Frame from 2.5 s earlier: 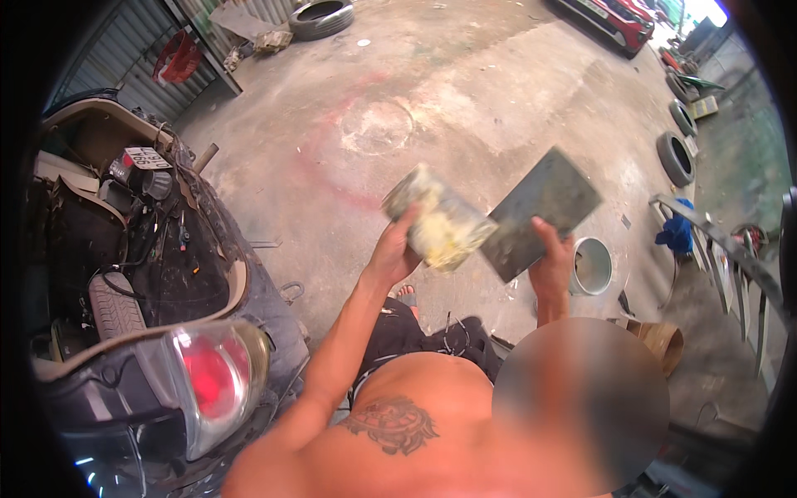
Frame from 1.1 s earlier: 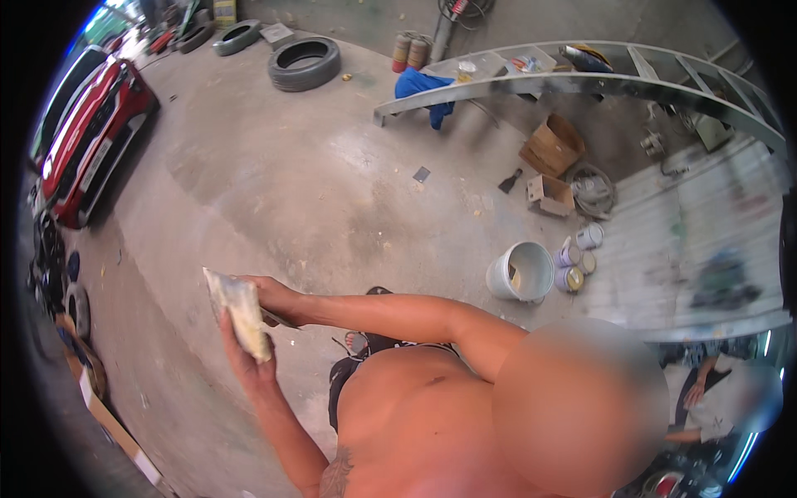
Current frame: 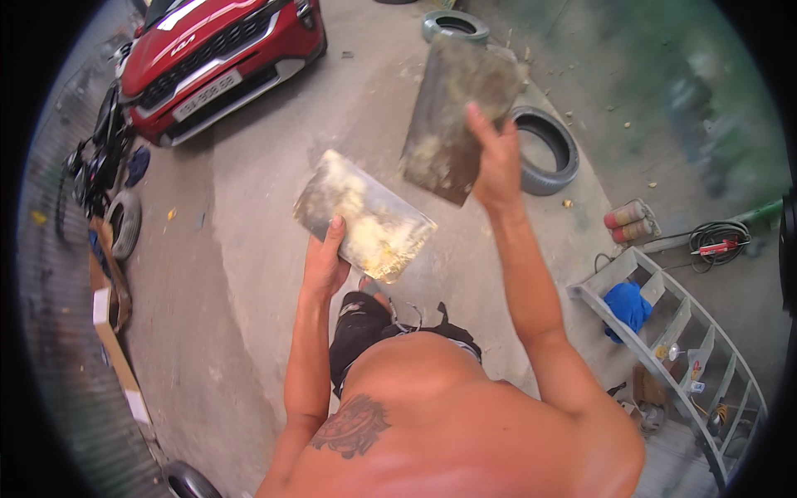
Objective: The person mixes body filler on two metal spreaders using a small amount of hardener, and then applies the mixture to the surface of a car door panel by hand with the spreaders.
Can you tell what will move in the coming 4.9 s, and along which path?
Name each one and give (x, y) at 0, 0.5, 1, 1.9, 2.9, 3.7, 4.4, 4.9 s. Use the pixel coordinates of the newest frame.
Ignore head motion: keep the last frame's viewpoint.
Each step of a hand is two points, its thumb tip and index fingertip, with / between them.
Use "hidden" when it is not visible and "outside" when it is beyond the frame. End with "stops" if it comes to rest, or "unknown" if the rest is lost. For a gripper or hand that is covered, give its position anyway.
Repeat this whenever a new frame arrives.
metal spreader caked with yellow filler: (364, 217) (346, 57) outside hidden outside outside outside outside
dark rectangular metal spreader: (458, 118) (415, 61) outside outside outside outside outside outside
left hand: (351, 215)/(360, 202) (340, 45)/(344, 53) outside outside outside outside outside outside
right hand: (468, 109)/(459, 93) (414, 51)/(408, 56) outside outside outside outside outside outside

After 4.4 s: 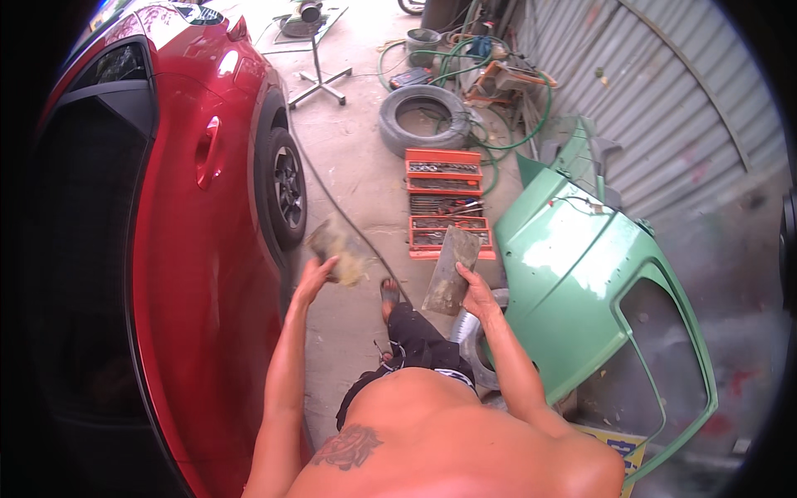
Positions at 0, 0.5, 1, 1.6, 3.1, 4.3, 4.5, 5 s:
metal spreader caked with yellow filler: (341, 253) (343, 141) hidden hidden (323, 20) outside outside outside
dark rectangular metal spreader: (452, 270) (350, 132) (433, 136) hidden (400, 9) outside (360, 1) (373, 4)
left hand: (337, 256)/(339, 261) (314, 133)/(320, 145) (307, 108)/(312, 112) (363, 26)/(365, 28) (322, 19)/(321, 21) outside outside outside
right hand: (460, 266)/(451, 262) (351, 116)/(350, 128) (427, 127)/(438, 131) (407, 130)/(409, 134) (397, 8)/(402, 10) outside outside/(360, 1) (372, 2)/(374, 3)

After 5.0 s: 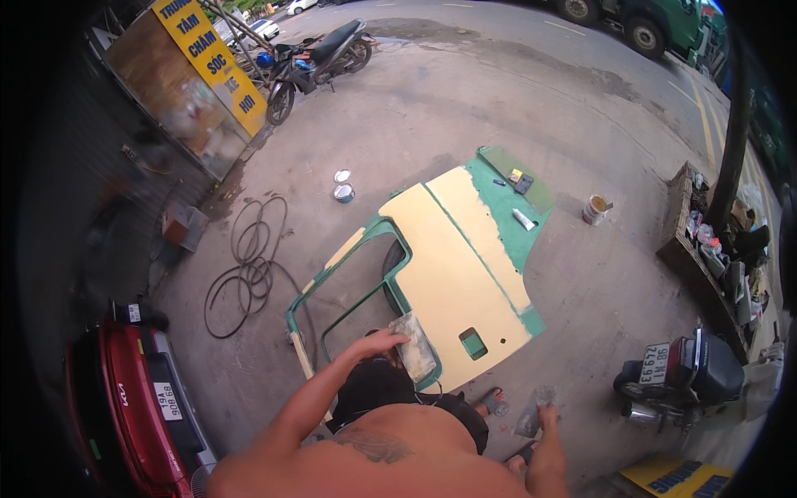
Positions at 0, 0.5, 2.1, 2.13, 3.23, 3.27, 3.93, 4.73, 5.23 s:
metal spreader caked with yellow filler: (412, 346) (355, 314) (361, 348) (361, 348) (361, 347) (362, 347) (360, 353) (365, 351) (366, 349)
dark rectangular metal spreader: (536, 412) (454, 371) (439, 384) (438, 383) (430, 366) (427, 363) (429, 367) (435, 375) (429, 368)
left hand: (409, 338)/(410, 341) (359, 321)/(354, 328) (361, 354)/(356, 352) (362, 353)/(356, 352) (362, 352)/(356, 352) (362, 352)/(356, 352) (363, 355)/(357, 353) (364, 354)/(366, 346) (364, 353)/(361, 350)
right hand: (540, 403)/(548, 398) (452, 368)/(458, 364) (441, 374)/(445, 376) (440, 373)/(445, 375) (433, 358)/(436, 361) (430, 354)/(433, 358) (432, 357)/(438, 360) (437, 364)/(443, 368) (435, 356)/(438, 360)

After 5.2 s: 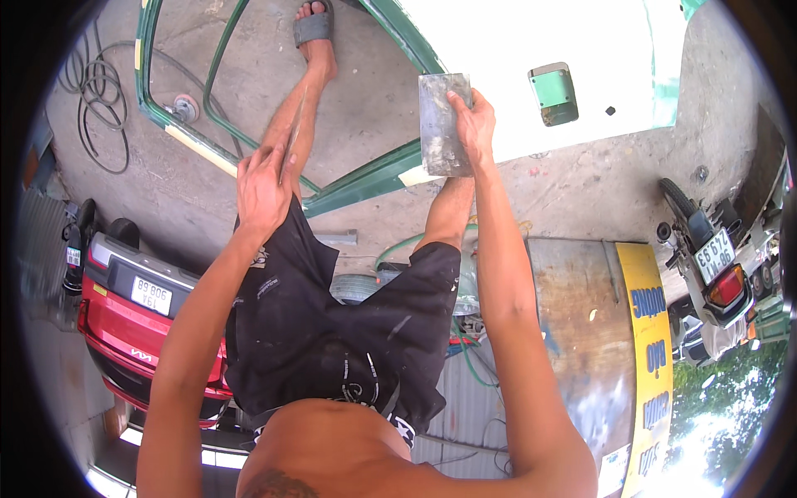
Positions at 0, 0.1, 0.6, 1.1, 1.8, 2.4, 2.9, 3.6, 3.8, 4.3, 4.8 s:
metal spreader caked with yellow filler: (293, 137) (294, 137) (289, 133) (280, 154) (284, 137) (273, 144) (277, 133) (427, 119) (625, 307) outside outside
dark rectangular metal spreader: (446, 124) (452, 138) (454, 140) outside (445, 71) (504, 99) (549, 97) (530, 320) (642, 343) hidden hidden
left hand: (292, 158)/(281, 141) (292, 157)/(280, 144) (286, 158)/(280, 131) (287, 162)/(279, 143) (287, 154)/(277, 135) (282, 151)/(273, 132) (278, 147)/(267, 132) (418, 159)/(393, 121) (593, 345)/(600, 287) unknown
right hand: (458, 98)/(461, 99) (462, 108)/(465, 108) (463, 107)/(465, 108) (227, 0)/outside (423, 36)/(462, 1) (503, 58)/(554, 41) (538, 57)/(571, 42) (532, 299)/(533, 284) (667, 352)/(677, 325) unknown

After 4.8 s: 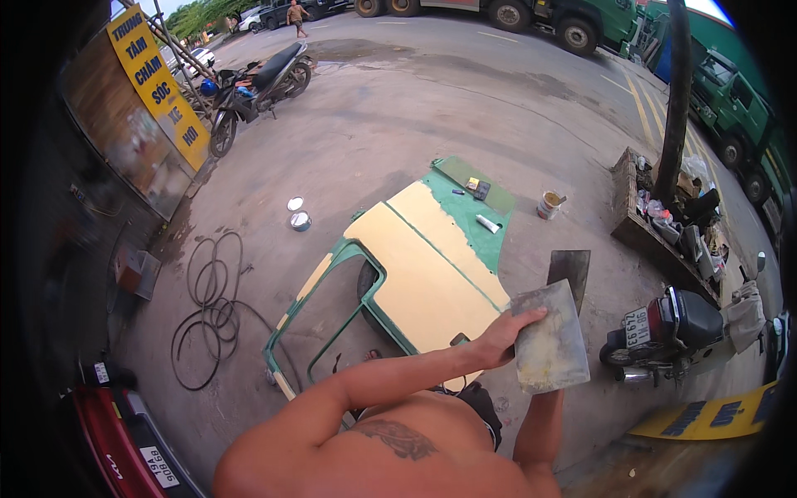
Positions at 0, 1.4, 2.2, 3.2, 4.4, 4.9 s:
metal spreader caked with yellow filler: (549, 337) (405, 315) (276, 368) (232, 386) (246, 283) (353, 186)
dark rectangular metal spreader: (569, 276) (514, 476) (562, 369) (428, 401) (399, 318) (332, 422)
left hand: (537, 299)/(547, 298) (410, 323)/(406, 319) (274, 362)/(270, 358) (230, 379)/(230, 383) (252, 275)/(249, 278) (356, 183)/(353, 184)
right hand: (562, 307)/(547, 295) (520, 468)/(525, 471) (560, 365)/(565, 367) (426, 397)/(432, 398) (400, 315)/(411, 318) (337, 422)/(337, 428)

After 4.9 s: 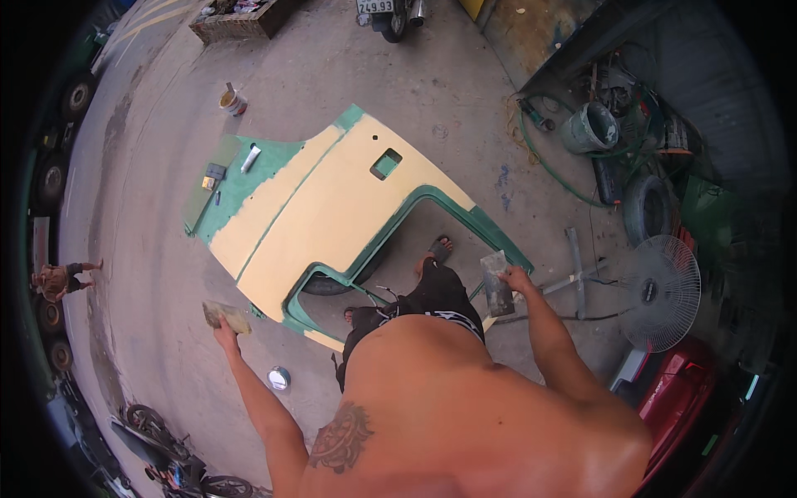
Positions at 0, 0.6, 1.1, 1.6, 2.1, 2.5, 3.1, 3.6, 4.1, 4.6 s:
metal spreader caked with yellow filler: (227, 317) (324, 214) (409, 162) (394, 61) (433, 196) (363, 130) (267, 129) (208, 108) (228, 102) (241, 111)
dark rectangular metal spreader: (497, 284) (533, 282) (547, 153) (541, 49) (428, 21) (326, 16) outside (248, 27) (252, 70) (244, 75)
left hand: (222, 314)/(224, 319) (329, 204)/(319, 213) (410, 166)/(402, 175) (397, 64)/(394, 75) (423, 185)/(429, 198) (358, 126)/(363, 140) (262, 125)/(269, 137) (204, 105)/(209, 114) (226, 99)/(231, 105) (238, 109)/(243, 116)
right hand: (496, 278)/(501, 278) (539, 281)/(537, 281) (592, 225)/(593, 229) (539, 44)/(541, 44) (426, 16)/(425, 15) (326, 11)/(325, 13) outside (236, 33)/(238, 36) (241, 81)/(241, 81) (233, 88)/(236, 90)

